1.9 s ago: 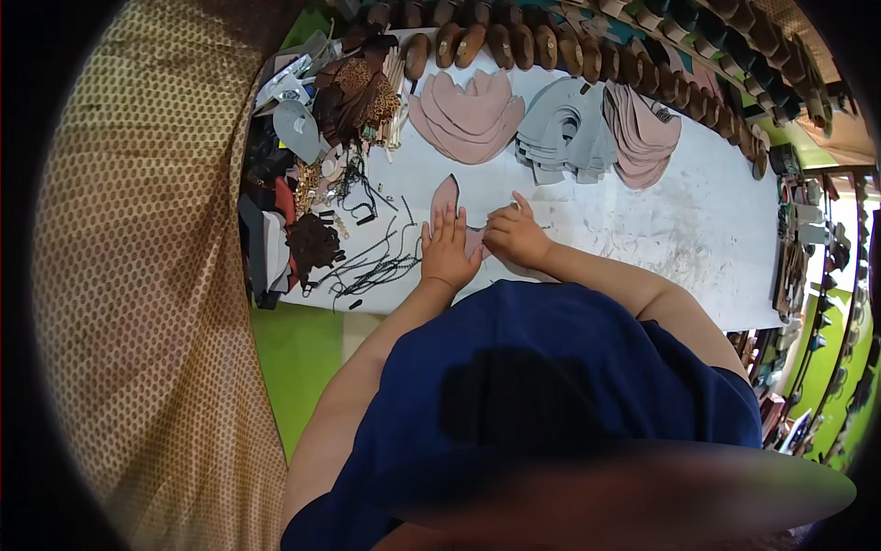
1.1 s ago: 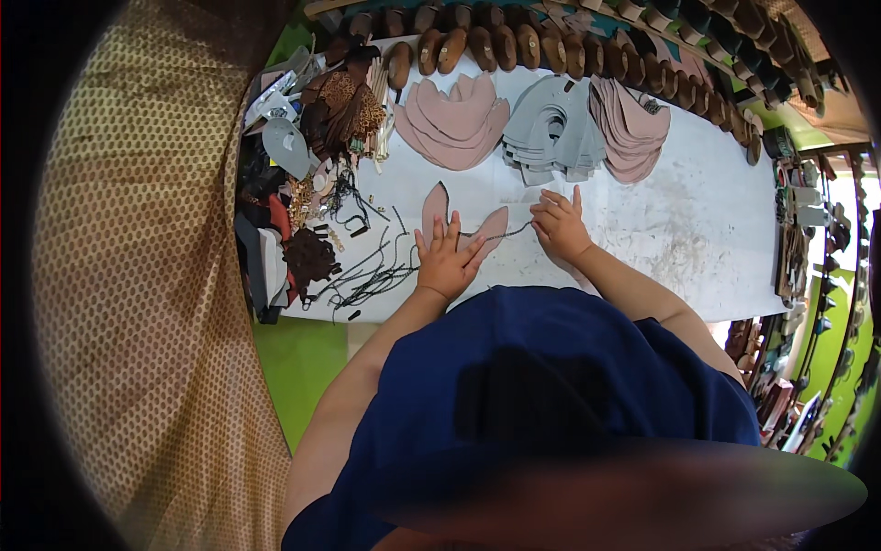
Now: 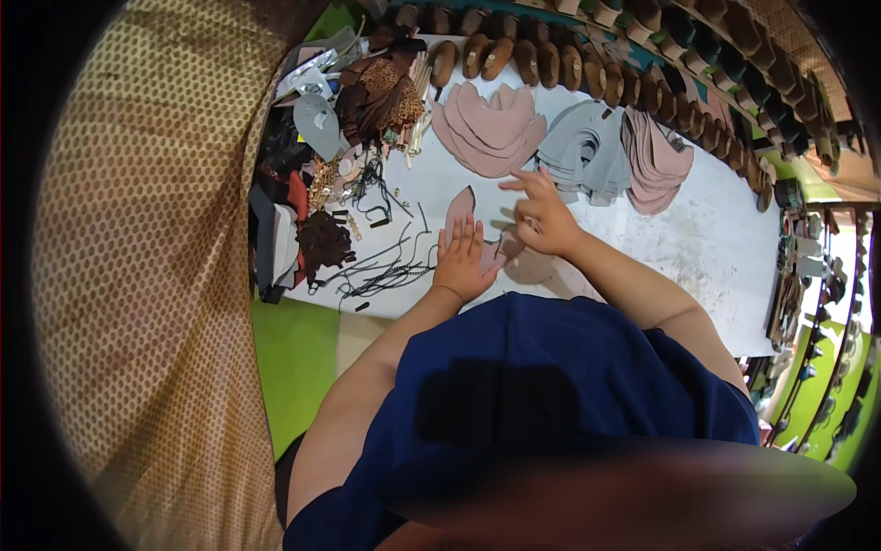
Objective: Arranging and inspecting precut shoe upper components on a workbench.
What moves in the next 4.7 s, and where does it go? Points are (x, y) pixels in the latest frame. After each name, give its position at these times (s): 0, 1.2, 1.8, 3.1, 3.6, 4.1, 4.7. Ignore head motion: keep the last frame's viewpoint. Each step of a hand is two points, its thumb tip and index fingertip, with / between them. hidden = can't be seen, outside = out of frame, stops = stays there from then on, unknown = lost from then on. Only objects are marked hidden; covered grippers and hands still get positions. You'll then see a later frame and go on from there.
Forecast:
left hand: (495, 266)/(476, 220) (500, 268)/(480, 220) (493, 262)/(458, 219) stops
right hand: (521, 224)/(524, 222) (436, 183)/(430, 175) (387, 208)/(380, 208) (444, 151)/(445, 149) (515, 192)/(512, 182) (554, 211)/(542, 192) (546, 209)/(537, 193)

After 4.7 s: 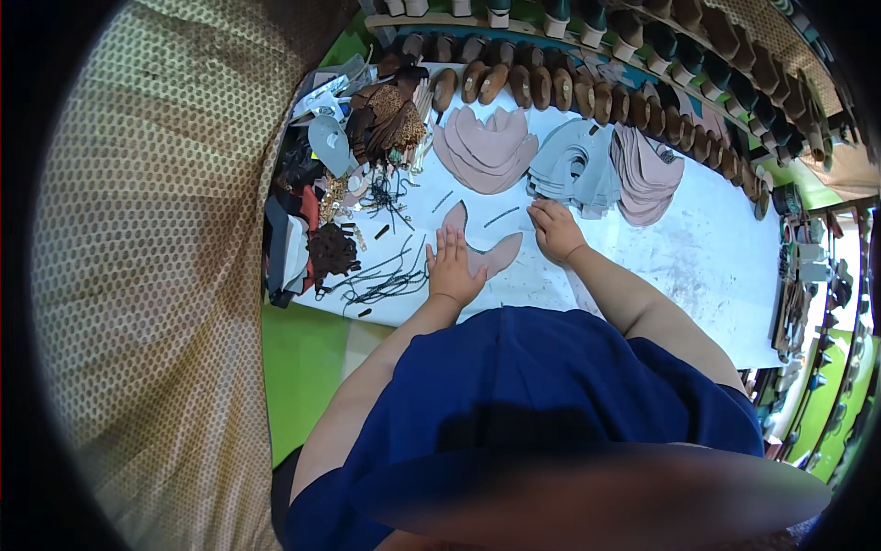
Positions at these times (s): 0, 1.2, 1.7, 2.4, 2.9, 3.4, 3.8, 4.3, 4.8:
left hand: (483, 268)/(457, 230) (490, 271)/(468, 229) (352, 224)/(349, 216) (342, 235)/(344, 209) (353, 238)/(358, 210) (356, 241)/(369, 215) stops
right hand: (540, 225)/(531, 209) (545, 227)/(534, 208) (531, 225)/(522, 208) (535, 225)/(526, 208) (540, 224)/(531, 207) (473, 251)/(470, 236) (398, 280)/(401, 277) (428, 288)/(431, 284) (423, 282)/(418, 272)

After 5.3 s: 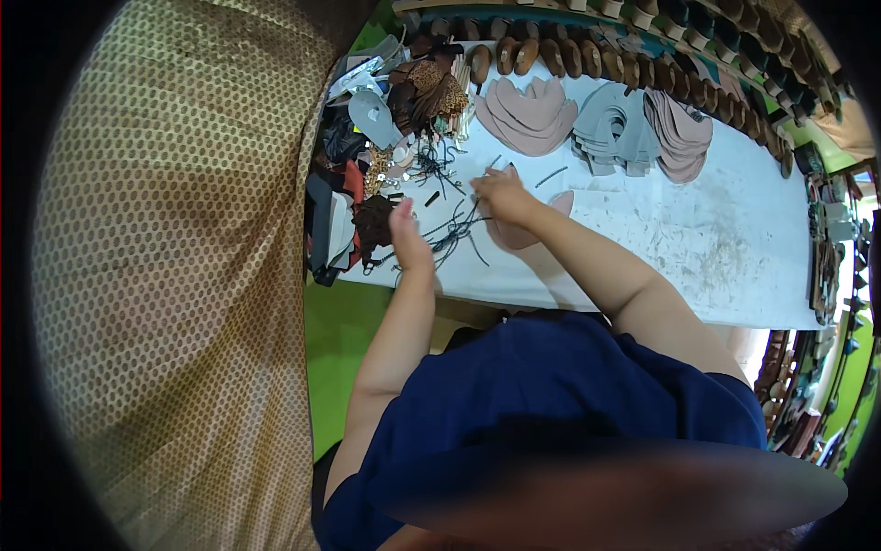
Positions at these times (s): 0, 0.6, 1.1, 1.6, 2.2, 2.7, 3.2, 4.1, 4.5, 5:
short dark cord: (551, 176) (545, 178) (540, 181) (574, 171) (538, 212) (549, 201) (548, 201) (549, 198) stops
bunch of long dark cords: (449, 236) (402, 240) stops
left hand: (408, 215)/(404, 202) (395, 220)/(367, 204) (533, 258)/(519, 217) (542, 254)/(526, 214) stops
right hand: (477, 204)/(473, 197) (548, 174)/(547, 173) (541, 188)/(539, 184) (576, 179)/(577, 175) (545, 216)/(544, 213) (565, 201)/(562, 196) (565, 196)/(560, 188) (560, 193)/(555, 180) (558, 188)/(556, 182) (559, 191)/(558, 187)

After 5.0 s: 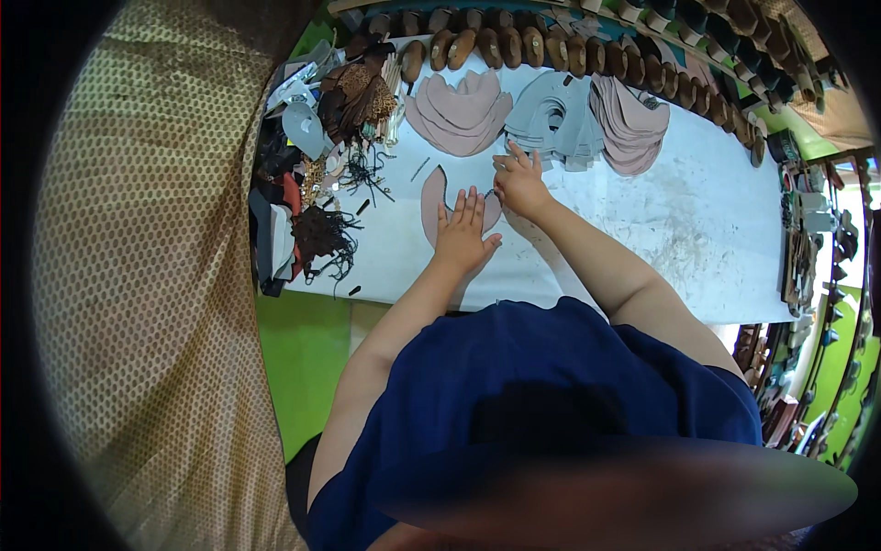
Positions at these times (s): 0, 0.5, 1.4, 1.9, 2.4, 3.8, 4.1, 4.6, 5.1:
pink U-shaped shoe upper: (457, 219) (457, 219) (457, 219) (457, 219) (457, 219) (451, 213) (512, 181) (625, 88) hidden
short dark cord: (489, 193) (492, 193) (476, 209) hidden hidden hidden hidden hidden hidden
left hand: (498, 236)/(480, 197) (497, 235)/(484, 196) (427, 248)/(401, 216) unknown
right hand: (500, 189)/(499, 184) (503, 191)/(505, 189) (488, 233)/(486, 194) (464, 248)/(461, 206) (446, 229)/(450, 188) (465, 233)/(461, 224) (564, 171)/(557, 160) (656, 115)/(651, 106) (531, 138)/(526, 125)

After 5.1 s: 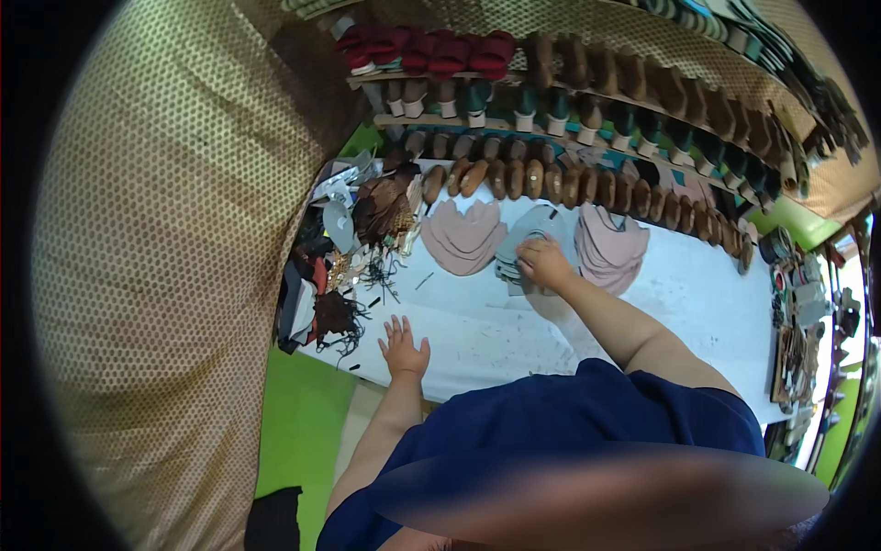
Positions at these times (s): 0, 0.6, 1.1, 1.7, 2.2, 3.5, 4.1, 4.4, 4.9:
pink U-shaped shoe upper: (464, 258) (464, 258) (464, 258) (464, 258) (461, 257) (479, 341) stops
small metal blade: hidden (462, 226) (458, 229) (466, 251) (483, 134) hidden hidden hidden hidden
tangle of dark cords: (380, 275) (380, 275) (380, 275) (380, 275) (380, 275) (380, 275) (385, 263) (405, 264) (421, 281)
left hand: (425, 341)/(401, 318) (428, 346)/(407, 321) (427, 345)/(405, 321) (472, 292)/(466, 260) (474, 285)/(467, 254) unknown
right hand: (522, 264)/(519, 252) (476, 226)/(479, 228) (469, 225)/(465, 221) (476, 250)/(476, 247) (496, 143)/(496, 137) (411, 304)/(407, 303) (378, 247)/(379, 240) (376, 234)/(377, 228) (376, 264)/(374, 258)

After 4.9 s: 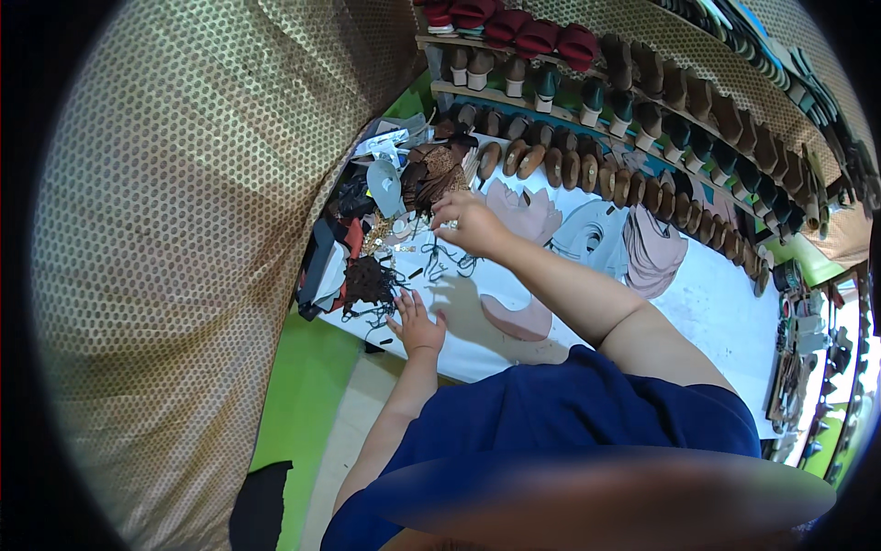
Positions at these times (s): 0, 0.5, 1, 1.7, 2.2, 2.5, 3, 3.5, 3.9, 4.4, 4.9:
medium dark cord: hidden (440, 266) (466, 241) (553, 282) (546, 291) (546, 292) (551, 291) (549, 281) (630, 294) (586, 310) (543, 304)
left hand: (441, 313)/(412, 291) (450, 298)/(430, 270) (424, 263)/(426, 263) (487, 331)/(477, 299) (489, 328)/(476, 296) unknown
right hand: (439, 230)/(438, 224) (447, 268)/(444, 263) (502, 227)/(503, 222) (543, 285)/(544, 281) (492, 296)/(492, 297) (492, 300)/(493, 301) (497, 282)/(496, 286) (545, 265)/(540, 254) (644, 280)/(647, 249) (586, 315)/(584, 300) (495, 293)/(492, 281)

